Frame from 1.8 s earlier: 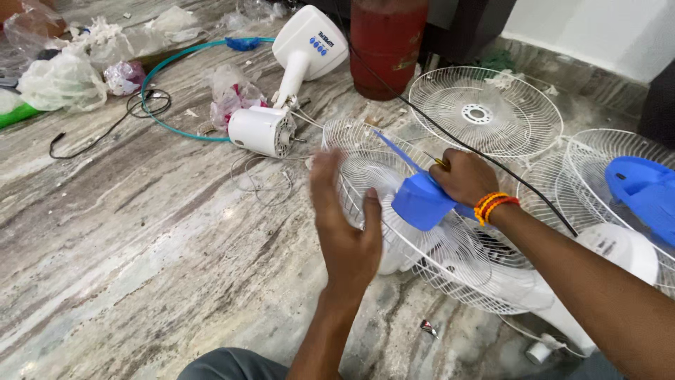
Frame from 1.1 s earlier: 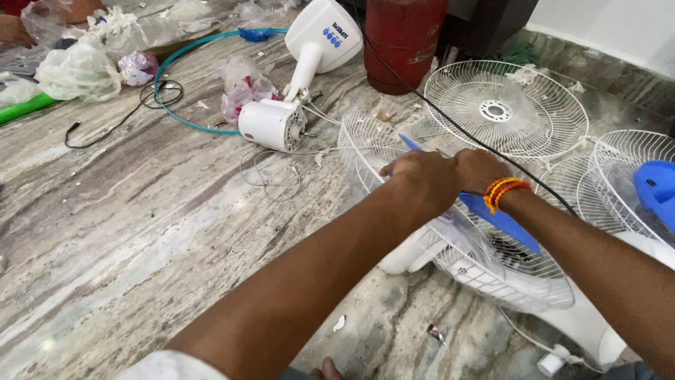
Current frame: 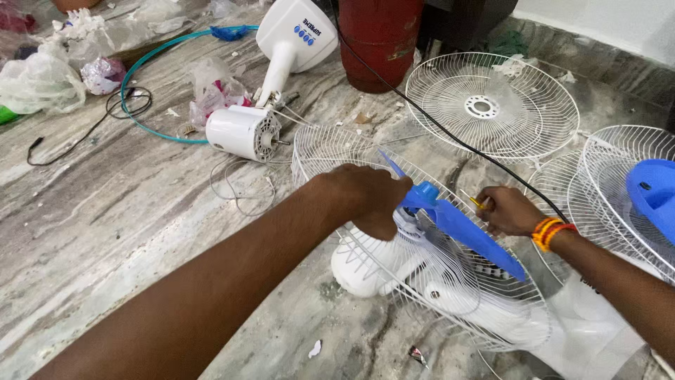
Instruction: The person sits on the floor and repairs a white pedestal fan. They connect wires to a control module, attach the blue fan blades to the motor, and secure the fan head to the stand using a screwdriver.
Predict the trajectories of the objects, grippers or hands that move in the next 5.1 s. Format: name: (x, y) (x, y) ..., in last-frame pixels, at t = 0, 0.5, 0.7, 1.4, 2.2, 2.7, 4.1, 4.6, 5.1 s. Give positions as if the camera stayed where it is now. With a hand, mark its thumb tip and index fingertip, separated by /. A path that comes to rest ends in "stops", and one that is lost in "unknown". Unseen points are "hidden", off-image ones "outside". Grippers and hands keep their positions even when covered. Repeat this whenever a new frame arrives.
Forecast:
blue fan blades: (424, 198) (430, 220) (425, 217) (417, 205) (410, 208) (424, 223) (419, 234) (411, 228) (399, 220)
left hand: (381, 232)/(395, 194) (394, 226)/(401, 195) (395, 225)/(401, 197) (393, 208)/(393, 198) (377, 205)/(380, 199) (388, 221)/(391, 208) (378, 224)/(375, 211) (373, 233)/(375, 215) (371, 206)/(371, 200)
right hand: (484, 212)/(482, 207) (406, 183)/(440, 201) (411, 185)/(432, 206) (418, 189)/(430, 201) (410, 196)/(429, 209) (410, 198)/(418, 205) (400, 206)/(422, 214) (397, 206)/(411, 213) (403, 206)/(416, 215)

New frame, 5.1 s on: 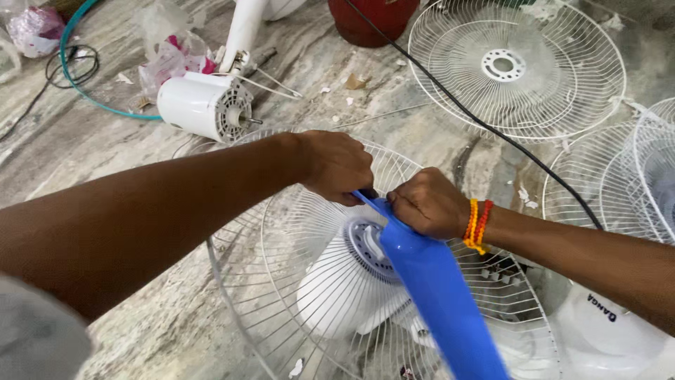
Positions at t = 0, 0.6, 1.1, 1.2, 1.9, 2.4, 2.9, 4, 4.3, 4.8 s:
blue fan blades: (390, 222) (394, 227) (382, 251) (383, 253) (416, 332) (394, 254) (387, 269) (390, 267) (396, 253) (395, 245)
yellow screwdriver: hidden (464, 220) (476, 200) (487, 215) (474, 332) (553, 332) (459, 321) (443, 304) (475, 281) (455, 267)
left hand: (357, 205)/(357, 196) (324, 230)/(320, 214) (312, 282)/(322, 251) (314, 285)/(325, 253) (362, 361)/(384, 339) (316, 261)/(327, 194) (324, 258)/(320, 249) (356, 277)/(359, 253) (372, 272)/(362, 249) (361, 302)/(400, 245)
right hand: (395, 206)/(412, 215) (446, 195)/(451, 189) (487, 219)/(484, 203) (504, 241)/(496, 211) (473, 353)/(469, 322) (542, 344)/(554, 321) (449, 337)/(455, 304) (452, 318)/(466, 307) (480, 298)/(469, 262) (455, 284)/(449, 259)

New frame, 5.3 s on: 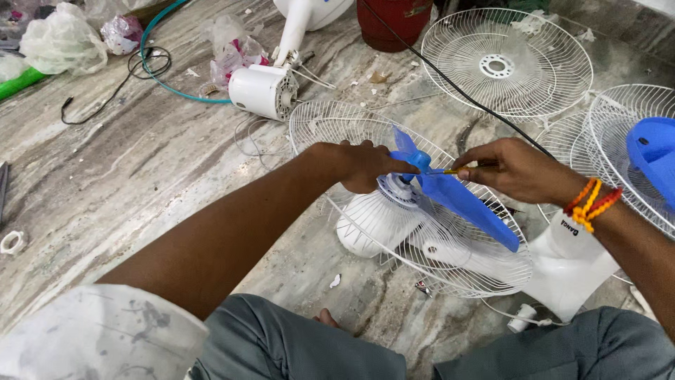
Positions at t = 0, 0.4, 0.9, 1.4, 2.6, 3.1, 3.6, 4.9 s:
blue fan blades: (420, 166) (418, 165) (414, 168) (405, 165) (404, 174) (401, 176) (397, 169) (405, 176)
yellow screwdriver: (458, 171) (457, 173) (442, 164) (435, 183) (441, 169) (436, 178) (431, 190) (459, 253)
left hand: (369, 185)/(420, 174) (377, 178)/(423, 170) (381, 176)/(420, 175) (376, 174)/(413, 173) (374, 181)/(409, 178) (375, 182)/(408, 176) (377, 179)/(409, 175) (371, 170)/(343, 161)
right hand: (455, 178)/(450, 171) (459, 183)/(452, 176) (447, 165)/(453, 167) (438, 193)/(439, 190) (443, 175)/(446, 178) (442, 183)/(440, 184) (432, 197)/(432, 195) (454, 263)/(447, 251)

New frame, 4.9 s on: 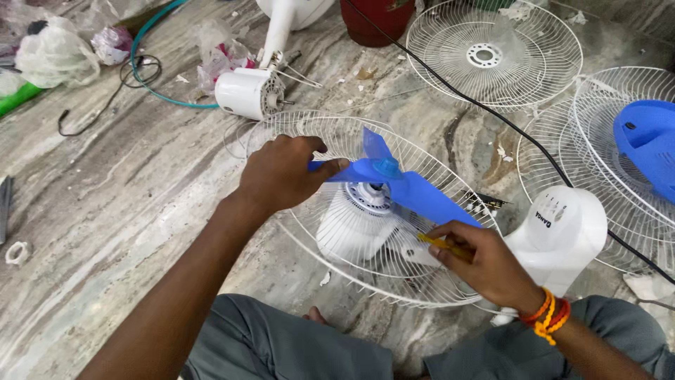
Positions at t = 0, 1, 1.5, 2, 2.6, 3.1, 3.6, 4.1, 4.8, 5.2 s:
blue fan blades: (384, 171) (384, 162) (382, 161) (388, 155) (389, 131) (387, 133) (374, 118) (399, 80) (357, 178) (355, 176)
white fan with rear grille: (385, 230) (385, 230) (388, 223) (395, 218) (399, 194) (397, 197) (401, 184) (403, 150) (405, 141) (410, 150)
yellow screwdriver: (439, 244) (460, 169) (579, 200) (592, 189) (581, 161) (576, 165) (587, 125) (585, 133) (583, 256) (525, 212)
left hand: (344, 167)/(319, 159) (323, 140)/(317, 129) (269, 142)/(271, 145) (269, 124)/(274, 130) (378, 230)/(383, 225) (411, 226)/(408, 209) (413, 221)/(410, 211) (421, 195)/(405, 164) (432, 153)/(414, 149) (438, 167)/(414, 157)
right hand: (434, 253)/(428, 242) (458, 183)/(463, 169) (560, 197)/(569, 193) (569, 194)/(577, 177) (563, 163)/(572, 166) (561, 164)/(571, 174) (572, 132)/(590, 149) (571, 141)/(576, 160) (515, 248)/(519, 261) (519, 223)/(524, 225)

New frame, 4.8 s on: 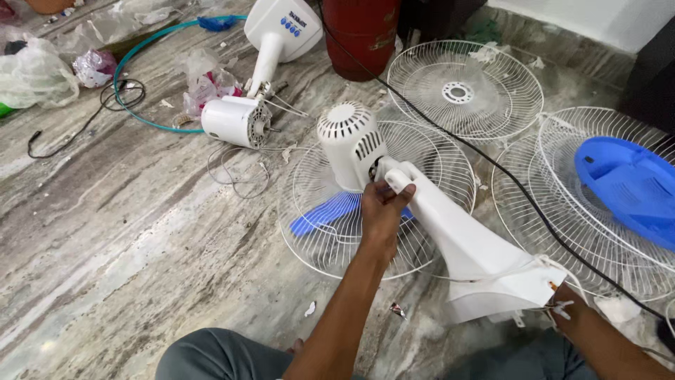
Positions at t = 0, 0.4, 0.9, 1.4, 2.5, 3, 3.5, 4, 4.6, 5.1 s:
blue fan blades: (340, 207) (338, 206) (344, 203) (350, 194) (395, 132) (370, 154) (374, 148) (390, 155) (380, 162) (391, 157)
white fan with rear grille: (386, 171) (391, 180) (389, 181) (394, 177) (440, 160) (424, 179) (427, 187) (442, 190) (436, 193) (446, 192)
yellow screwdriver: (553, 286) (498, 242) (444, 221) (448, 223) (488, 229) (469, 251) (472, 258) (522, 225) (496, 220) (499, 223)
left hand: (413, 187)/(395, 182) (418, 200)/(395, 188) (405, 197)/(411, 188) (427, 196)/(426, 194) (474, 215)/(463, 179) (456, 286)/(446, 277) (469, 312)/(460, 273) (482, 315)/(462, 282) (483, 317)/(453, 272) (487, 320)/(456, 279)
right hand: (491, 278)/(495, 291) (494, 253)/(498, 255) (444, 230)/(451, 210) (442, 230)/(451, 208) (473, 244)/(465, 228) (453, 254)/(447, 236) (463, 262)/(457, 242) (519, 234)/(528, 229) (505, 225)/(506, 221) (508, 225)/(512, 222)

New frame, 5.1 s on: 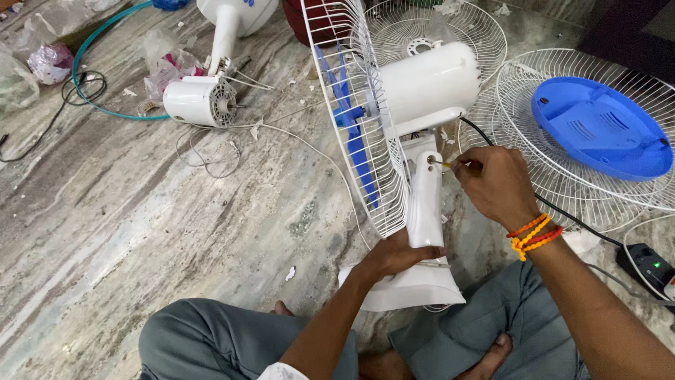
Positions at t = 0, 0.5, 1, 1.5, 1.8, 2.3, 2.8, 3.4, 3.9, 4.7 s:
yellow screwdriver: (447, 165) (449, 162) (448, 164) (441, 160) (440, 158) (436, 156) (447, 157) stops

